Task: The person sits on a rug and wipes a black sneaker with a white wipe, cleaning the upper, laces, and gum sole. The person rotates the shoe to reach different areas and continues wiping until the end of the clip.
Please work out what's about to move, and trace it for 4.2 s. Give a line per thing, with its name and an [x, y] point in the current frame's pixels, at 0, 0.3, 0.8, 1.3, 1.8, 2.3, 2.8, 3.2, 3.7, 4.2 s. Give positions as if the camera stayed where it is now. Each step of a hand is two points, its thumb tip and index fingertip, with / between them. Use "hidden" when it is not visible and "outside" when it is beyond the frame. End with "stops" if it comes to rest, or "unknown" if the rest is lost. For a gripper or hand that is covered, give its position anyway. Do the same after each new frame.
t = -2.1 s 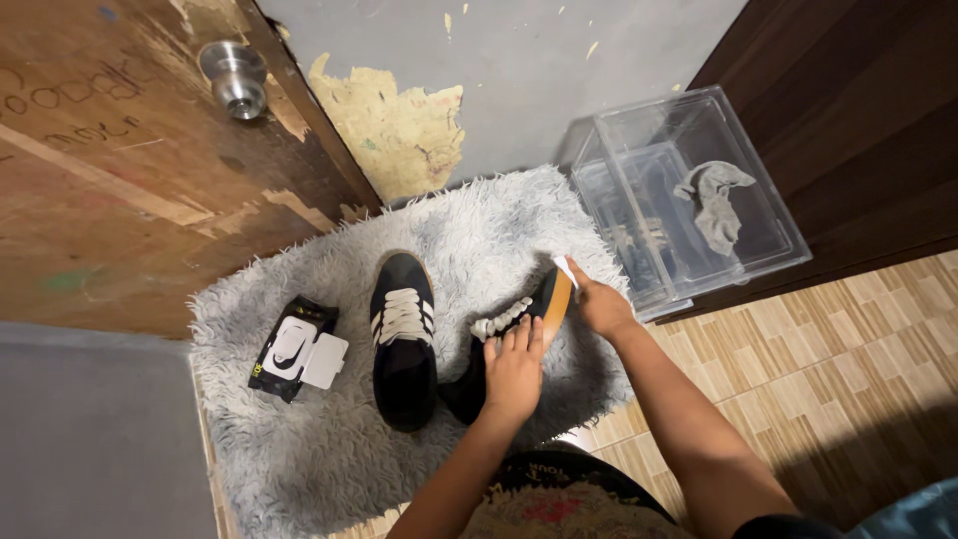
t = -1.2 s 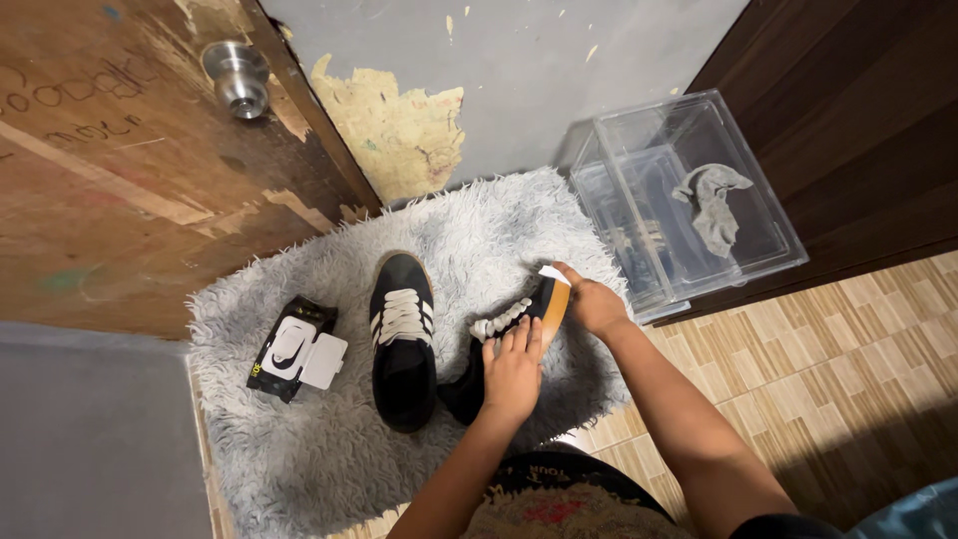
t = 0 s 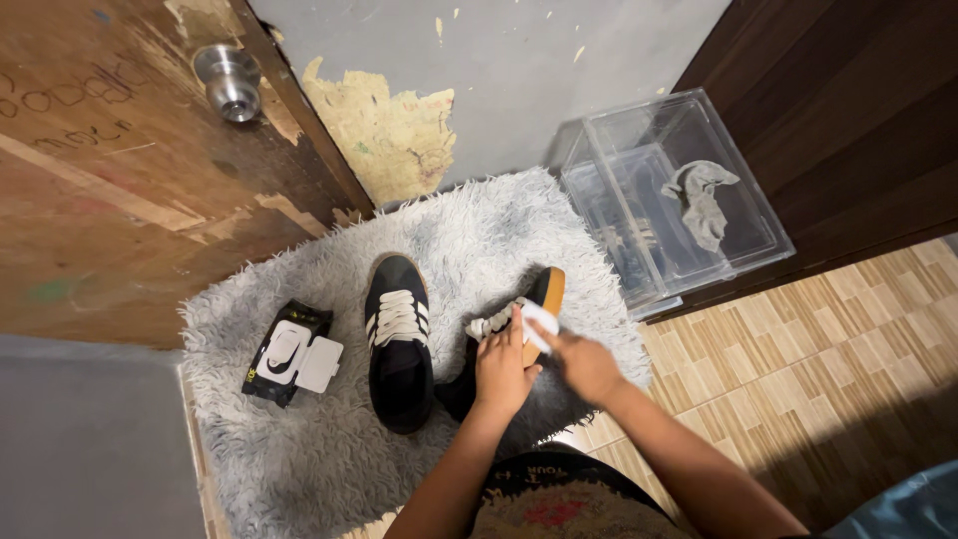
black sneaker with white stripes: [501, 343] [501, 344] [501, 344] [498, 342] [552, 277] [506, 309] [501, 311] [512, 309] [532, 286] [521, 293]
white wipe: [539, 322] [536, 326] [557, 280] [556, 274] [601, 234] [522, 278] [545, 288] [550, 279] [502, 315] [494, 336]
left hand: [538, 370]/[510, 307] [538, 371]/[508, 306] [548, 359]/[525, 302] [554, 327]/[535, 307] [551, 304]/[537, 268] [531, 304]/[503, 262] [521, 312]/[497, 273] [532, 312]/[513, 277] [494, 343]/[470, 322] [473, 364]/[456, 336]
right hand: [564, 359]/[529, 319] [566, 357]/[528, 320] [576, 307]/[557, 268] [572, 294]/[553, 263] [615, 260]/[603, 219] [559, 317]/[518, 270] [560, 318]/[538, 275] [570, 318]/[546, 264] [534, 346]/[498, 308] [533, 359]/[495, 330]

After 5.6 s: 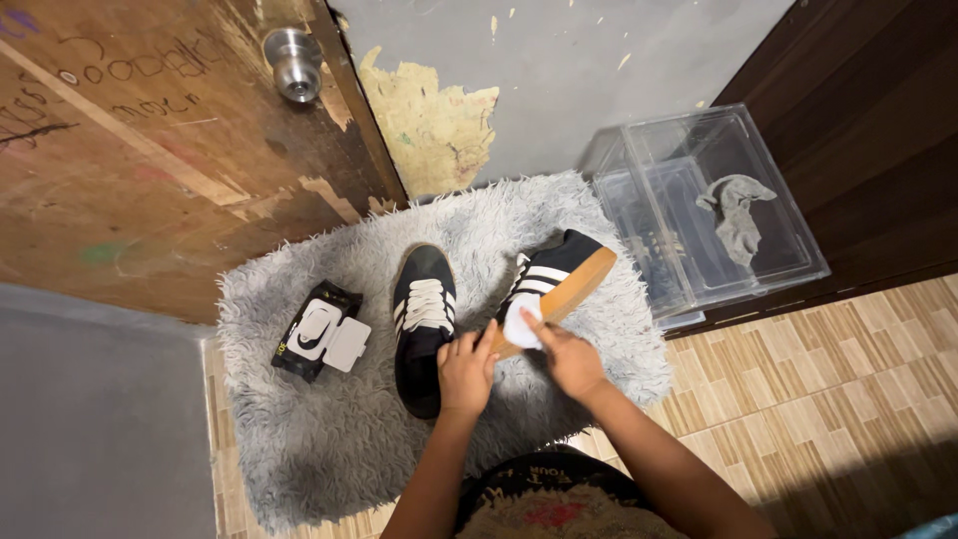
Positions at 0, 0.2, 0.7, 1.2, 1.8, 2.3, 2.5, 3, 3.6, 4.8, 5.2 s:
white wipe: [522, 319] [556, 304] [548, 310] [616, 270] [591, 283] [594, 283] [577, 305] [604, 265] [564, 304] [618, 258] [599, 273]
left hand: [498, 355]/[495, 322] [500, 356]/[502, 327] [516, 352]/[522, 319] [531, 350]/[540, 331] [526, 350]/[535, 329] [526, 351]/[535, 330] [525, 349]/[532, 328] [529, 348]/[537, 328] [522, 346]/[529, 325] [531, 348]/[537, 329] [522, 349]/[530, 326]
right hand: [552, 348]/[524, 311] [575, 335]/[557, 293] [570, 343]/[550, 300] [628, 299]/[624, 255] [602, 331]/[584, 285] [598, 330]/[597, 279] [588, 343]/[579, 299] [617, 290]/[619, 253] [567, 348]/[565, 299] [613, 282]/[624, 256] [608, 303]/[605, 259]

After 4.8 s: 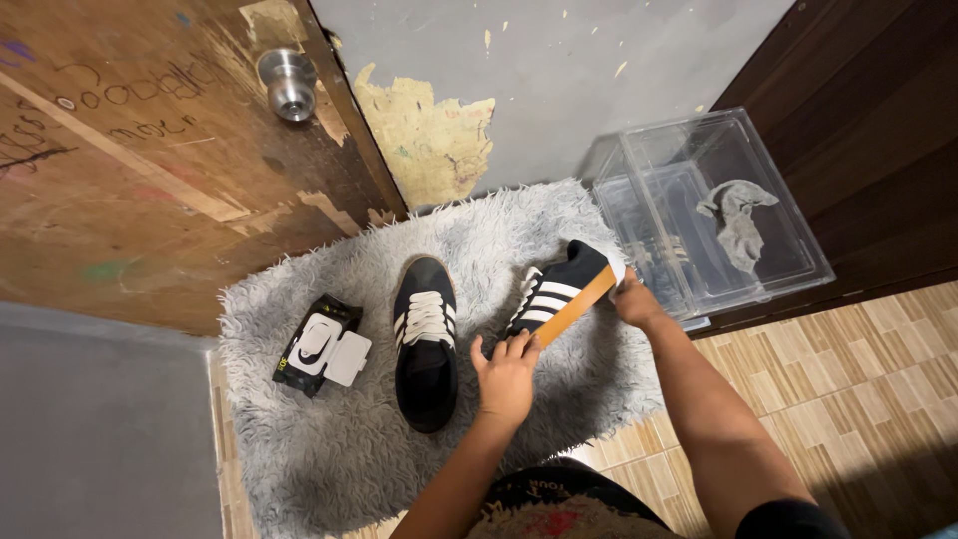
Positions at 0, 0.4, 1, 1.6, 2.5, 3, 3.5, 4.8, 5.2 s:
white wipe: [615, 265] [595, 280] [559, 313] [595, 295] [575, 271] [570, 281] [597, 290] [558, 311] [563, 309]
left hand: [528, 358]/[534, 339] [519, 359]/[527, 336] [517, 365]/[522, 337] [536, 371]/[539, 347] [548, 381]/[555, 357] [557, 384]/[565, 361] stops
right hand: [611, 289]/[621, 262] [605, 311]/[602, 266] [559, 358]/[554, 306] [590, 317]/[593, 304] [568, 296]/[569, 292] [560, 306]/[563, 303] [588, 306]/[592, 303] [560, 334]/[559, 329] [558, 335]/[559, 332]

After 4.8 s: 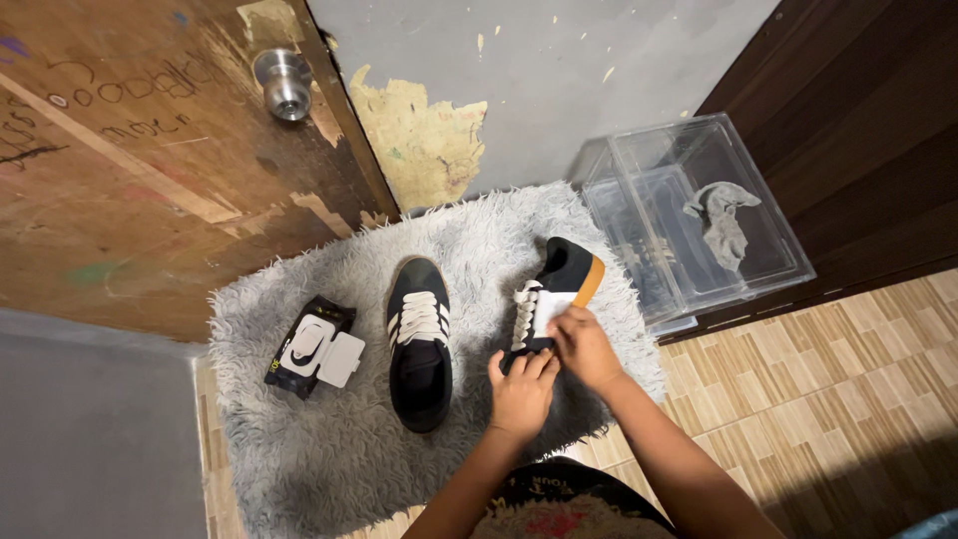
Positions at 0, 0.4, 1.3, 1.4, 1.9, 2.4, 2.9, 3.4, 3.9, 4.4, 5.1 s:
black sneaker with white stripes: [549, 305] [553, 305] [547, 296] [543, 302] [522, 338] [522, 339] [522, 338] [523, 340] [525, 339] [531, 334] [555, 301]
white wipe: [552, 310] [557, 308] [587, 324] [591, 321] [561, 315] [557, 311] [569, 284] [556, 313] [572, 289] [565, 348] [646, 307]
left hand: [550, 381]/[555, 359] [551, 385]/[555, 361] [538, 361]/[528, 319] [536, 368]/[525, 320] [526, 404]/[511, 345] [540, 357]/[543, 326] [543, 359]/[545, 326] [541, 362]/[543, 328] [542, 357]/[545, 326] [560, 352]/[548, 290] [580, 321]/[572, 258]
right hand: [554, 332]/[553, 328] [553, 333]/[554, 331] [598, 322]/[602, 321] [597, 319]/[605, 316] [560, 333]/[555, 319] [563, 327]/[559, 306] [576, 281]/[576, 284] [562, 319]/[561, 311] [579, 289]/[579, 286] [568, 355]/[570, 347] [646, 310]/[652, 304]

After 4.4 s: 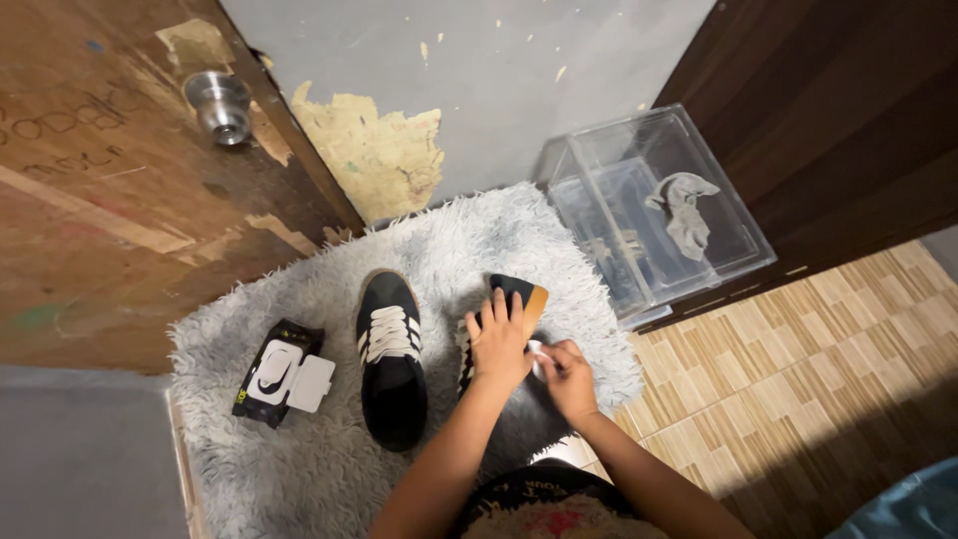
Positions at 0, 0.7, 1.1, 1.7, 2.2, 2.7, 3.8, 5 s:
black sneaker with white stripes: [500, 340] [518, 306] [519, 297] [516, 307] [511, 309] [511, 309] [467, 333] [485, 322]
white wipe: [536, 350] [610, 303] [559, 291] [575, 285] [559, 291] [561, 294] [523, 331] [487, 360]
left hand: [531, 355]/[513, 295] [545, 324]/[530, 262] [539, 328]/[515, 278] [552, 321]/[531, 263] [546, 322]/[519, 265] [545, 326]/[517, 266] [506, 354]/[446, 276] [478, 395]/[458, 346]
right hand: [539, 357]/[540, 349] [610, 306]/[615, 300] [558, 295]/[564, 283] [567, 280]/[571, 277] [556, 287]/[560, 285] [559, 285]/[561, 284] [528, 314]/[523, 313] [497, 358]/[493, 349]

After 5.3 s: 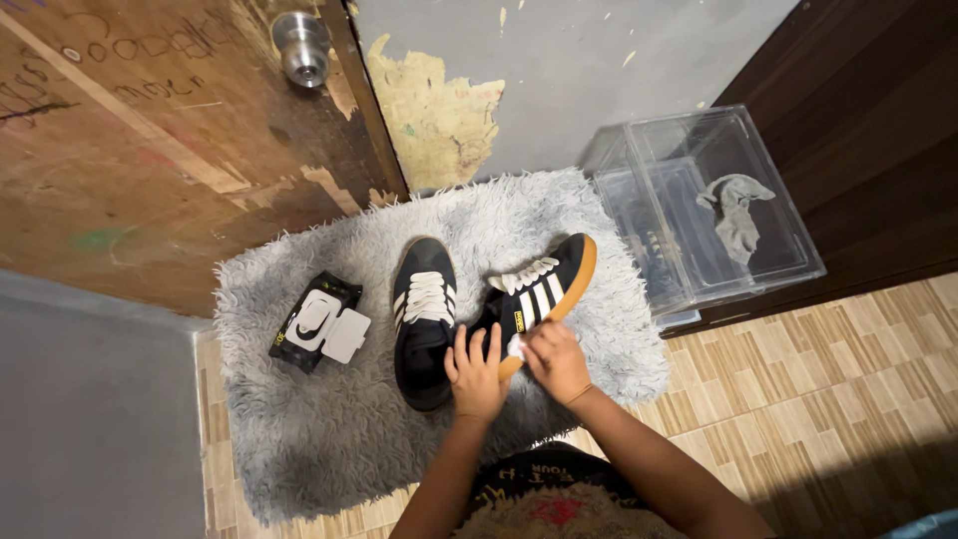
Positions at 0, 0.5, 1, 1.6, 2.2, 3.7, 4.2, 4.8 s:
black sneaker with white stripes: [525, 302] [526, 306] [529, 308] [530, 305] [557, 307] [569, 290] [565, 292] [544, 313]
white wipe: [516, 346] [574, 287] [518, 308] [523, 308] [605, 275] [560, 289] [588, 306] [597, 285]
left hand: [508, 371]/[497, 324] [507, 375]/[501, 330] [507, 376]/[504, 333] [507, 370]/[507, 333] [528, 388]/[541, 350] [541, 309]/[547, 298] [542, 301]/[540, 295] [532, 349]/[527, 332]
right hand: [524, 345]/[523, 336] [581, 288]/[586, 282] [523, 313]/[521, 305] [525, 317]/[528, 315] [614, 284]/[616, 279] [561, 317]/[556, 297] [589, 327]/[592, 317] [598, 303]/[600, 291]

